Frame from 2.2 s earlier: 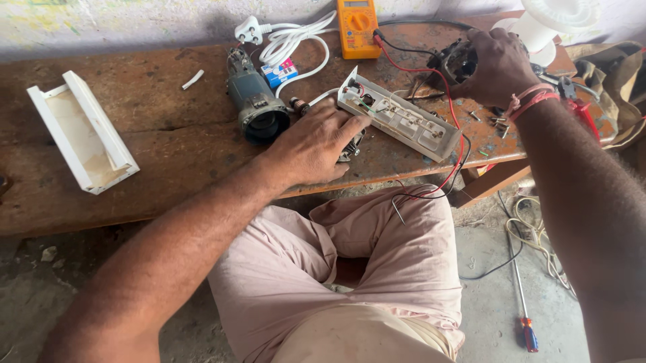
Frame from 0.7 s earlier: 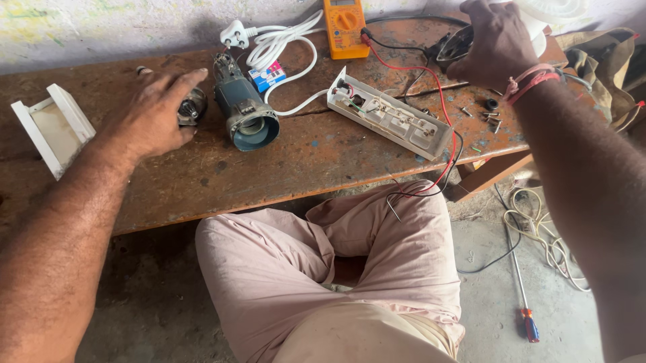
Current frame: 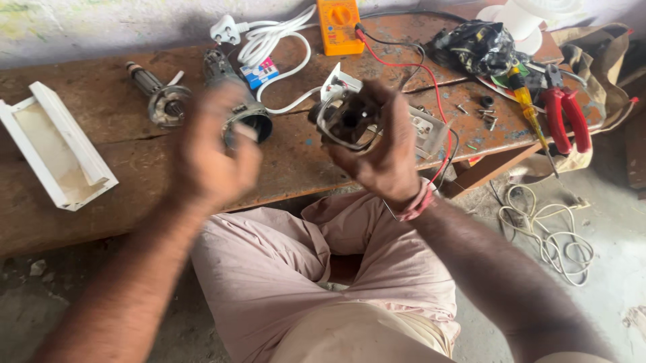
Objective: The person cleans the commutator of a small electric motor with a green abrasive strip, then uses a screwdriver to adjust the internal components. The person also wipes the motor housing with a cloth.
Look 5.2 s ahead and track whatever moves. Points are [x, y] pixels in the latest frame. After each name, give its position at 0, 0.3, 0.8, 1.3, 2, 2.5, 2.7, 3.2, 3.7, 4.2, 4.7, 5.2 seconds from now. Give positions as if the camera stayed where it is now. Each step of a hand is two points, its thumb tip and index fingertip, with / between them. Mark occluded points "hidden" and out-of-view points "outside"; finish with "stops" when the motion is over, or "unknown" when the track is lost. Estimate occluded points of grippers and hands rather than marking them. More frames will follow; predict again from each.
squarish metal gear housing: [349, 119] [344, 127] [347, 126] [358, 109] [433, 29] [424, 22] [415, 23] stops
dark plastic baffle ring: hidden hidden hidden [467, 12] [509, 86] [468, 76] [432, 76] [362, 49] [343, 58] [345, 73] [352, 73] [345, 98]
dark patterned cloth rag: [478, 48] [478, 48] [478, 48] [478, 48] [478, 48] [478, 48] [478, 48] [478, 48] [515, 3] [548, 5] [469, 50] [363, 98]
left hand: [239, 128]/[234, 89] [339, 174]/[318, 97] [358, 165]/[319, 95] [378, 138]/[345, 80] [418, 55]/outside [423, 43]/outside [427, 45]/[434, 40] [335, 35]/[360, 40] [318, 47]/[343, 56] [326, 64]/[337, 43] [328, 69]/[352, 31] [337, 79]/[339, 66]
right hand: [331, 143]/[370, 83] [320, 154]/[353, 92] [443, 24]/[450, 24] [489, 2]/outside [549, 100]/[548, 89] [505, 88]/[503, 77] [470, 81]/[471, 76] [511, 56]/[523, 44] [543, 18]/[550, 13] outside [489, 59]/[485, 54] [343, 135]/[334, 122]

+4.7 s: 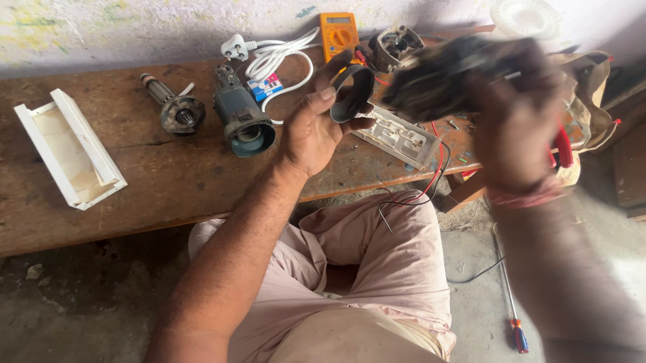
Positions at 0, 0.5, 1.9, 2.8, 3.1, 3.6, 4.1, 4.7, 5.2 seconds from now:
dark plastic baffle ring: [351, 94] [345, 115] [335, 121] [345, 122] [342, 126] [343, 122] [344, 121] [339, 128] [341, 129]
dark patterned cloth rag: [454, 78] [360, 116] [387, 134] [360, 115] [353, 121] [343, 124] [339, 143] [342, 138] [349, 127]
left hand: [329, 89]/[351, 55] [337, 98]/[340, 86] [301, 98]/[331, 94] [332, 112]/[351, 112] [328, 107]/[348, 112] [326, 107]/[352, 109] [324, 106]/[356, 108] [315, 107]/[346, 105] [339, 114]/[348, 114]
right hand: [477, 84]/[473, 79] [342, 150]/[334, 138] [408, 139]/[410, 119] [346, 157]/[337, 142] [333, 155]/[330, 146] [336, 152]/[332, 141] [346, 131]/[342, 120] [340, 167]/[343, 145] [344, 169]/[339, 154]

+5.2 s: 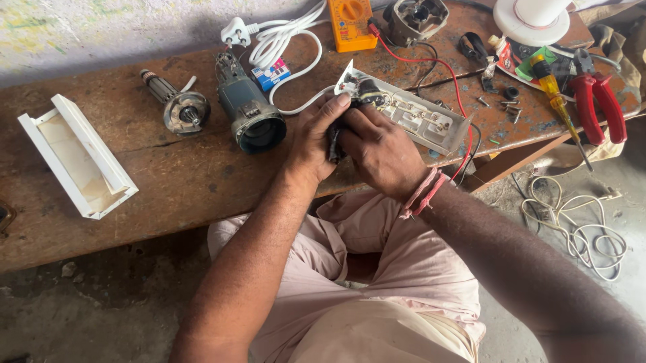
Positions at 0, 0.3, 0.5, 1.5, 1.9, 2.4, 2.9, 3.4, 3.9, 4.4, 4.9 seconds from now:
dark plastic baffle ring: [343, 113] [350, 113] [344, 111] [351, 126] [341, 120] [339, 120] [335, 118] [340, 123] [342, 122] [340, 126] [337, 119]
dark patterned cloth rag: [351, 111] [354, 120] [347, 135] [349, 161] [385, 130] [353, 121] [352, 120] [382, 112] [350, 111] [354, 113] [368, 134]
left hand: [340, 97]/[350, 96] [339, 98]/[349, 95] [334, 95]/[350, 92] [340, 99]/[350, 100] [319, 98]/[326, 84] [325, 103]/[328, 92] [323, 102]/[325, 90] [326, 108]/[318, 82] [328, 111]/[322, 89] [318, 107]/[318, 91] [316, 108]/[302, 75]
right hand: [349, 157]/[343, 141] [345, 133]/[342, 126] [358, 116]/[358, 110] [355, 149]/[346, 136] [385, 139]/[389, 117] [348, 93]/[350, 102] [348, 103]/[354, 108] [393, 109]/[399, 84] [343, 92]/[351, 92] [356, 123]/[365, 123] [373, 125]/[381, 103]

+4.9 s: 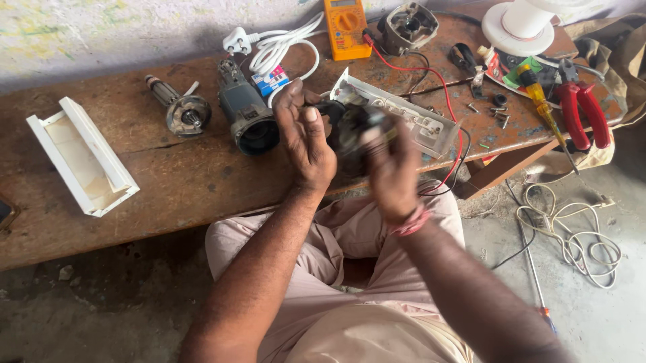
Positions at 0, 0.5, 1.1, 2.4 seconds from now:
left hand: [312, 112]/[300, 81] [344, 122]/[345, 115] [324, 109]/[335, 117] [342, 127]/[346, 115]
right hand: [366, 129]/[374, 108] [359, 116]/[353, 114] [350, 126]/[354, 123] [357, 106]/[356, 108]

